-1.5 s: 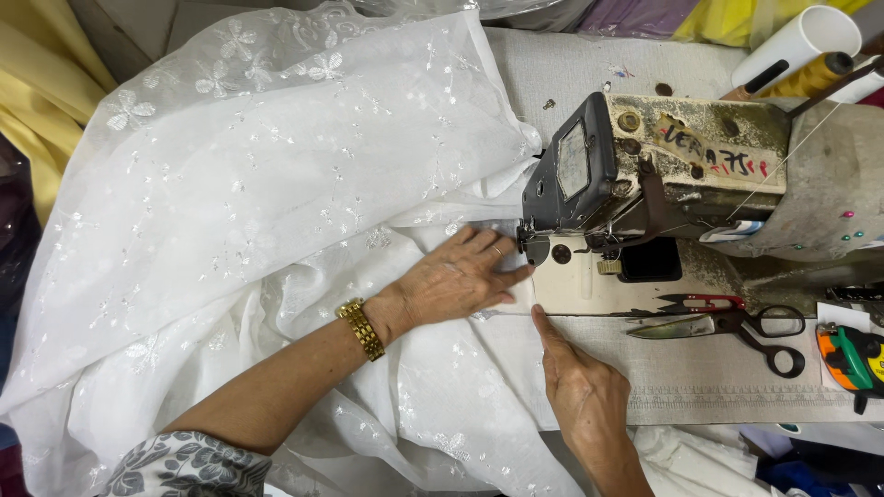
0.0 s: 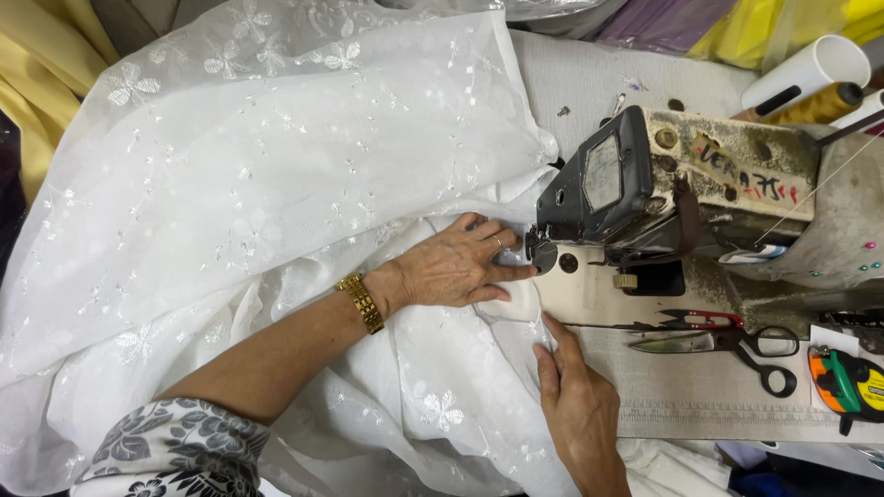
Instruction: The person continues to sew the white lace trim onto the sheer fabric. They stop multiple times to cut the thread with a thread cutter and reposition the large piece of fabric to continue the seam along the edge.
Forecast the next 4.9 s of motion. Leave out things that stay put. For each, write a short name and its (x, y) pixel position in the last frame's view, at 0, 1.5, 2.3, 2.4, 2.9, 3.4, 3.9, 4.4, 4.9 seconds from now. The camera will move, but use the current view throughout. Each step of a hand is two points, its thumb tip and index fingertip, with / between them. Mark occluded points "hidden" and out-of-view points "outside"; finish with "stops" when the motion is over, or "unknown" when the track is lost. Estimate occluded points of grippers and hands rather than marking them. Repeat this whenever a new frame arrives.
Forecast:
left hand: (509, 299)/(535, 268) (509, 322)/(539, 293) (428, 352)/(422, 281) (384, 304)/(389, 237) (514, 291)/(526, 293) (517, 291)/(533, 287) (522, 346)/(535, 310) (520, 320)/(531, 283) (518, 303)/(532, 269)
right hand: (539, 352)/(548, 317) (538, 388)/(534, 351) (541, 342)/(538, 304) (543, 339)/(541, 301) (534, 335)/(545, 309) (539, 385)/(542, 349) (542, 392)/(540, 345) (542, 361)/(539, 316) (547, 365)/(540, 330)

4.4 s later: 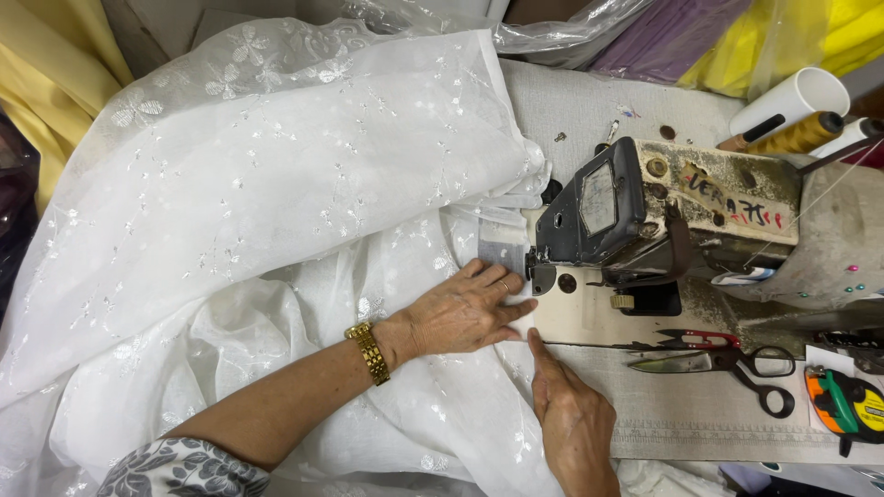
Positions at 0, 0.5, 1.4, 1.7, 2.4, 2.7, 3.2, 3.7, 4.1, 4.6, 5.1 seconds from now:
white sheer embroidered fabric: (287, 260) (292, 256) (301, 252) (302, 254) (276, 275) (274, 271) (279, 262) stops
left hand: (520, 338)/(531, 302) (519, 321)/(532, 288) (530, 368)/(549, 334) (528, 348)/(544, 316) (501, 326)/(523, 297) (359, 342)/(355, 281) (513, 301)/(518, 298) (514, 307)/(529, 302) (522, 382)/(540, 344) (520, 341)/(534, 307) (515, 312)/(534, 281)
right hand: (543, 379)/(539, 334) (548, 383)/(541, 348) (560, 421)/(550, 386) (561, 401)/(547, 365) (549, 363)/(540, 326) (544, 349)/(532, 316) (534, 339)/(537, 311) (541, 387)/(536, 356) (544, 413)/(542, 380) (543, 377)/(539, 342) (543, 369)/(542, 338)

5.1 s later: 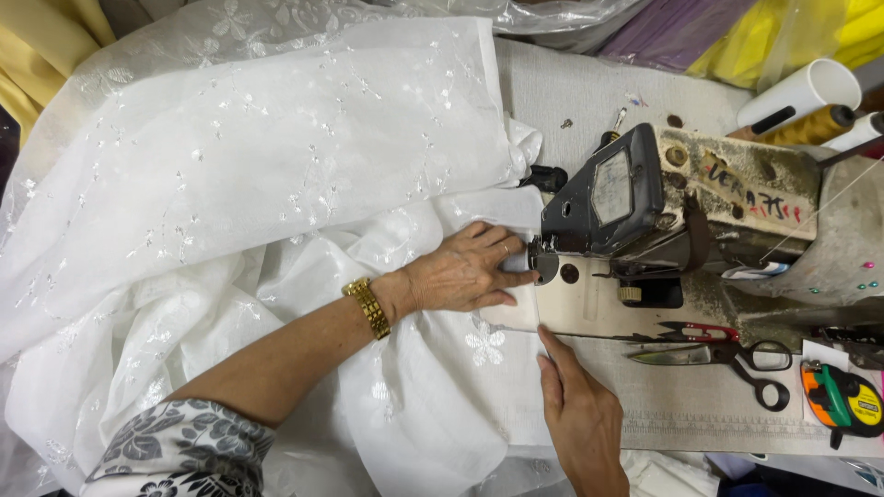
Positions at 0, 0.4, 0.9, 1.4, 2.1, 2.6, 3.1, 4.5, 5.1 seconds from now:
white sheer embroidered fabric: (279, 243) (286, 246) (299, 238) (285, 241) (284, 239) (288, 232) (287, 229) (264, 274) (237, 290)
large black-handled scissors: (718, 355) (718, 355) (718, 355) (718, 355) (718, 355) (718, 355) (718, 355) (718, 355) (627, 377)
small red thread snips: (699, 331) (699, 331) (699, 331) (699, 331) (699, 331) (699, 331) (699, 331) (699, 331) (683, 372)
left hand: (517, 304)/(537, 273) (522, 334)/(526, 321) (533, 370)/(545, 328) (526, 351)/(540, 313) (519, 301)/(537, 271) (521, 287)/(540, 267) (519, 253)/(529, 215) (411, 214)/(448, 196) (345, 294)/(380, 279)
right hand: (543, 362)/(543, 330) (546, 374)/(543, 340) (550, 402)/(551, 368) (548, 384)/(542, 349) (542, 345)/(541, 331) (546, 361)/(537, 328) (530, 340)/(530, 305) (693, 368)/(675, 338) (534, 336)/(545, 312)

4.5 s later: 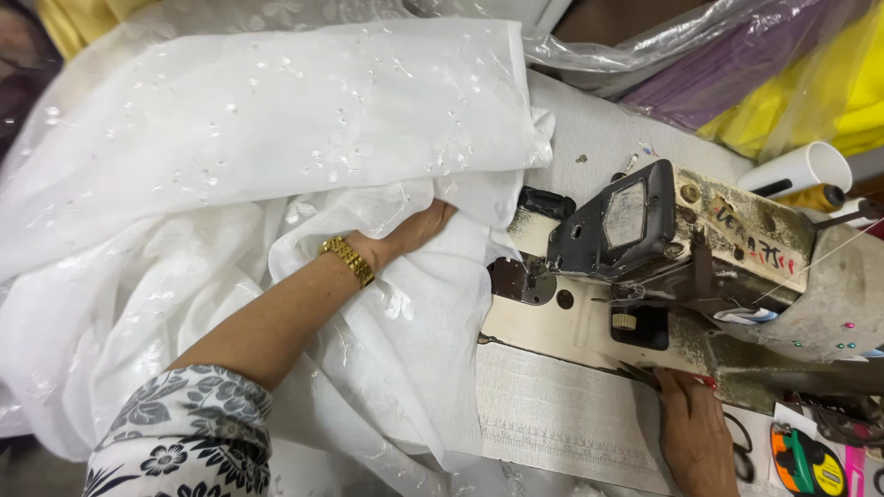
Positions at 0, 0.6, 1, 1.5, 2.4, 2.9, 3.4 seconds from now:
white sheer embroidered fabric: (276, 242) (251, 248) (247, 243) (268, 228) stops
large black-handled scissors: (718, 425) (615, 385) (597, 356) (724, 437) (832, 461) (739, 418) (697, 408)
small red thread snips: (702, 381) (666, 390) (677, 383) (692, 386) (779, 415) (694, 361) (673, 378)
left hand: (424, 213)/(462, 201) (349, 275)/(386, 267) (329, 298)/(362, 294) (474, 324)/(493, 318) (635, 458)/(635, 455) (530, 324)/(555, 322) (519, 292)/(517, 292)
right hand: (671, 397)/(657, 368) (530, 339)/(542, 319) (517, 303)/(528, 303) (665, 396)/(647, 365) (613, 449)/(602, 453) (668, 386)/(676, 359) (623, 363)/(619, 343)

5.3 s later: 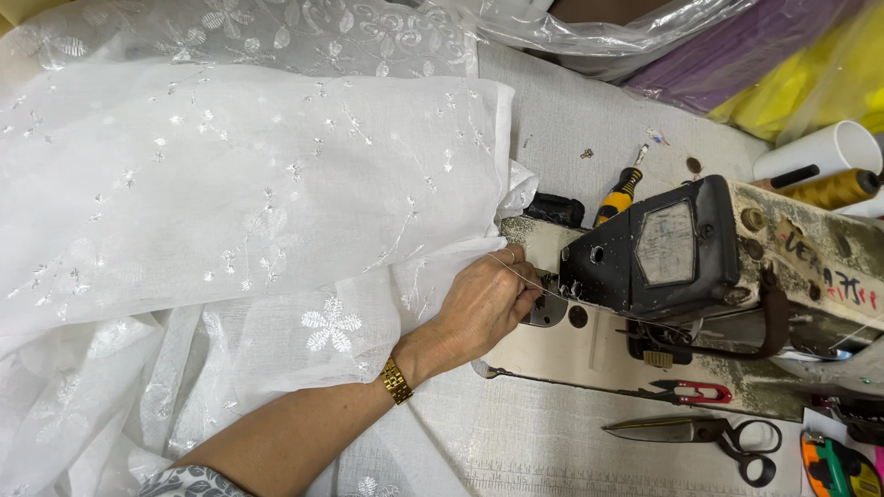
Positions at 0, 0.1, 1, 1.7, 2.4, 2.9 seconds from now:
white sewing thread: (525, 279) (525, 277) (553, 284) (558, 288) (568, 301) (621, 344)
left hand: (530, 293)/(532, 292) (532, 290)/(531, 292) (534, 295)/(533, 295) (537, 293)/(536, 294) (515, 354)/(527, 346) (503, 265)/(503, 282)

